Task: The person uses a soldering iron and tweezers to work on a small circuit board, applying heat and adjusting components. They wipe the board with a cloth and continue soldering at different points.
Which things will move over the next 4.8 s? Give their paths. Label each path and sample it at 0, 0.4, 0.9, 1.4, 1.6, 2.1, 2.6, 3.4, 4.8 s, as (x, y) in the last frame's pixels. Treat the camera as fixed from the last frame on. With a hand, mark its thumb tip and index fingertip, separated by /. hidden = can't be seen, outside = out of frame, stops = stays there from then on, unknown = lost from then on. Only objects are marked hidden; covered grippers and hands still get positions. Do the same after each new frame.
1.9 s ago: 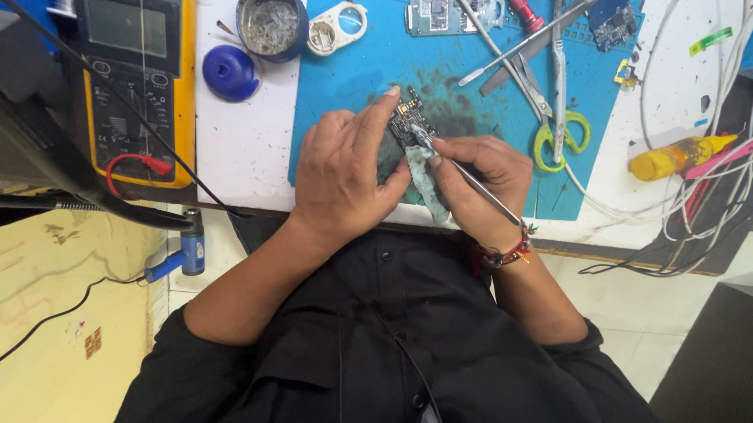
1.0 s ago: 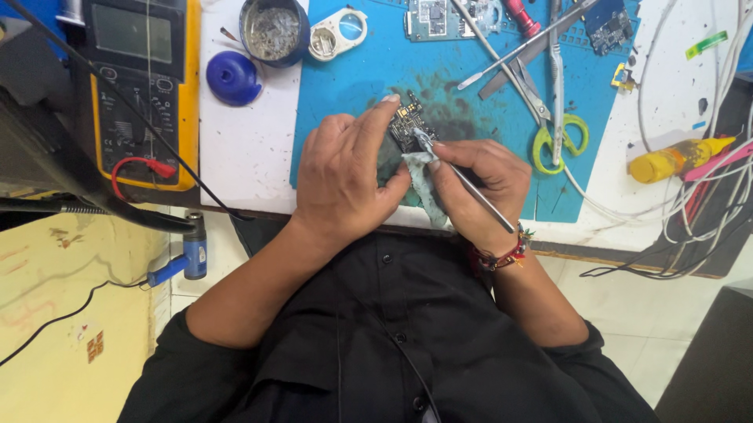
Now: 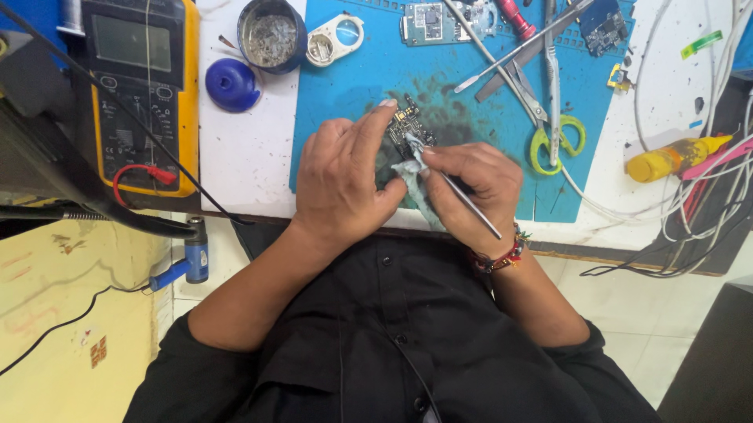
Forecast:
stained light blue cloth: (416, 188) (417, 185) (418, 185) (417, 185) (417, 185) (415, 186) (418, 188) (417, 190) (430, 228)
metal tweezers: (459, 192) (460, 188) (460, 188) (461, 189) (461, 189) (458, 189) (461, 190) (460, 194) (495, 204)
left hand: (397, 177)/(389, 102) (398, 176)/(388, 103) (399, 174)/(389, 102) (399, 174)/(388, 103) (399, 173)/(388, 102) (397, 176)/(388, 103) (396, 177)/(389, 104) (398, 175)/(388, 104) (406, 198)/(424, 173)
right hand: (432, 166)/(430, 150) (430, 167)/(429, 150) (434, 166)/(432, 151) (435, 167)/(434, 152) (435, 167)/(434, 152) (430, 169)/(428, 153) (433, 170)/(432, 155) (434, 169)/(435, 156) (475, 194)/(453, 189)

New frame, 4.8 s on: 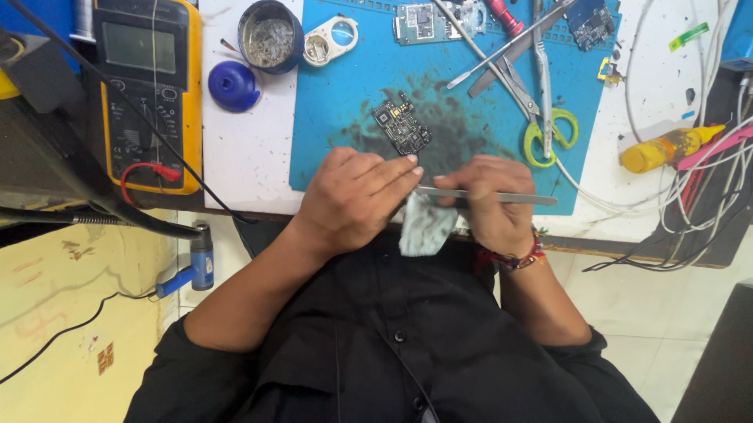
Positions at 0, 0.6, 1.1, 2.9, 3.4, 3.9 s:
stained light blue cloth: (425, 223) (335, 115) (294, 99) stops
metal tweezers: (485, 196) (527, 187) (441, 133) (536, 65) stops
green-handled soldering iron: hidden hidden hidden (744, 161) (462, 194) (454, 197)
left hand: (400, 194)/(416, 169) (308, 127)/(285, 141) (353, 156)/(364, 137) (391, 150)/(383, 99) stops
right hand: (467, 187)/(446, 185) (514, 181)/(507, 154) (424, 147)/(418, 109) outside (454, 187)/(464, 179) (441, 189)/(451, 182)

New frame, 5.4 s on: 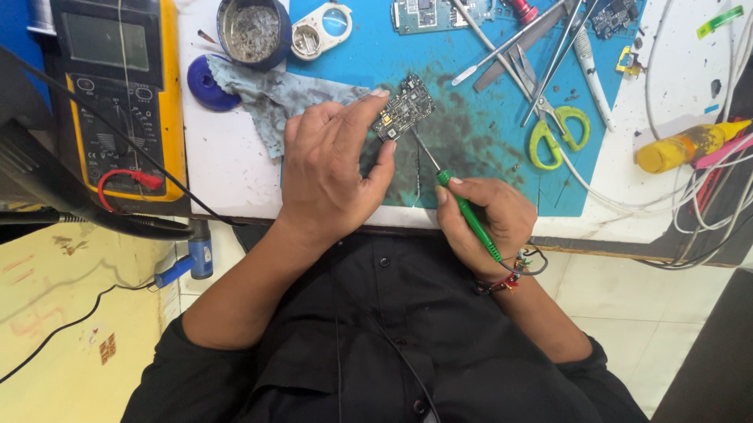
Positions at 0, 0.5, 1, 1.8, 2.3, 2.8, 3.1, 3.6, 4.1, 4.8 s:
green-handled soldering iron: (456, 197) (459, 195) (459, 195) (455, 196) (455, 197) (452, 198) (453, 198) (454, 199) (457, 196) (488, 192)
left hand: (388, 147)/(381, 93) (388, 147)/(381, 93) (388, 147)/(383, 94) (390, 147)/(383, 94) (389, 147)/(382, 94) (387, 148)/(382, 95) (388, 148)/(381, 95) (388, 148)/(381, 95) (388, 148)/(381, 95) (404, 155)/(382, 97)
right hand: (444, 187)/(456, 182) (446, 187)/(459, 182) (445, 186)/(458, 181) (444, 188)/(455, 183) (441, 188)/(454, 183) (439, 190)/(451, 186) (441, 191)/(453, 187) (442, 191)/(453, 186) (446, 189)/(456, 183) (478, 187)/(495, 175)

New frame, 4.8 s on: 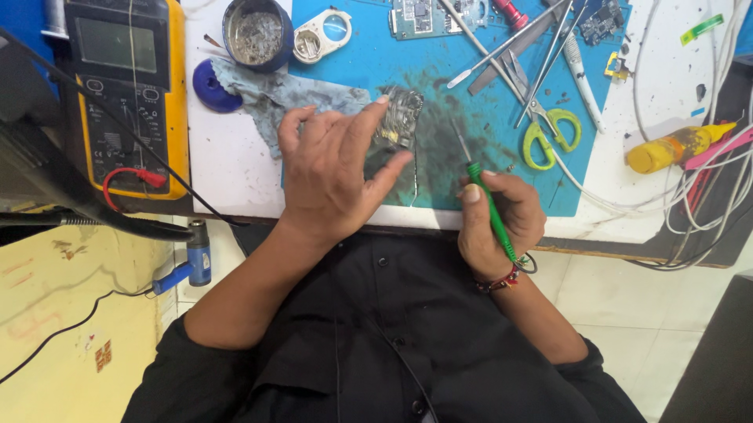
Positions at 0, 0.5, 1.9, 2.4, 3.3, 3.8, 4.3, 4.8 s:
small black circuit board: (399, 118) (403, 134) (408, 121) stops
green-handled soldering iron: (484, 193) (494, 189) (453, 177) (452, 176) (451, 178) (453, 175) stops
left hand: (402, 156)/(381, 101) (392, 162)/(410, 107) (404, 161)/(390, 138) stops
right hand: (474, 187)/(490, 176) (486, 189)/(503, 173) (441, 169)/(450, 164) (437, 168)/(447, 163) (436, 169)/(446, 164) (439, 166)/(448, 161) stops

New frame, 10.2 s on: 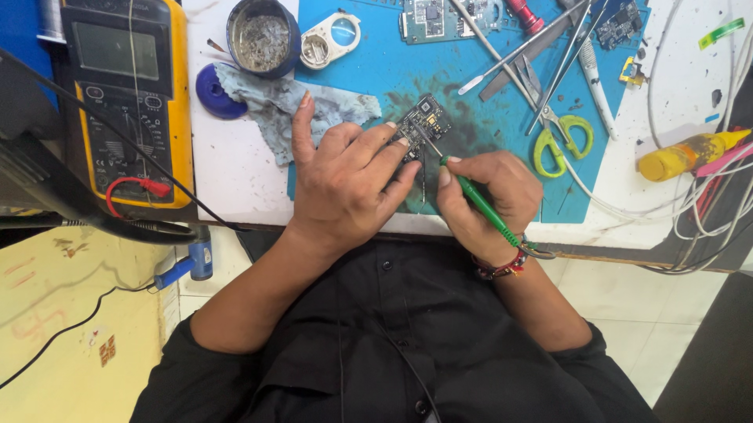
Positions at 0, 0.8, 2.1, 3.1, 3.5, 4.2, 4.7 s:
small black circuit board: (419, 128) (419, 127) (419, 127) (414, 142) (416, 155) (407, 141) (411, 127)
green-handled soldering iron: (462, 182) (461, 183) (471, 176) (495, 168) (506, 167) (492, 171) (477, 211)
left hand: (414, 167)/(400, 143) (414, 167)/(401, 144) (413, 167)/(400, 144) (437, 181)/(394, 117) (402, 179)/(434, 121) (404, 176)/(403, 115) (402, 159)/(391, 109)
right hand: (448, 170)/(457, 165) (445, 172)/(456, 168) (456, 162)/(465, 156) (481, 162)/(495, 142) (495, 161)/(511, 144) (482, 165)/(495, 153) (465, 194)/(475, 196)

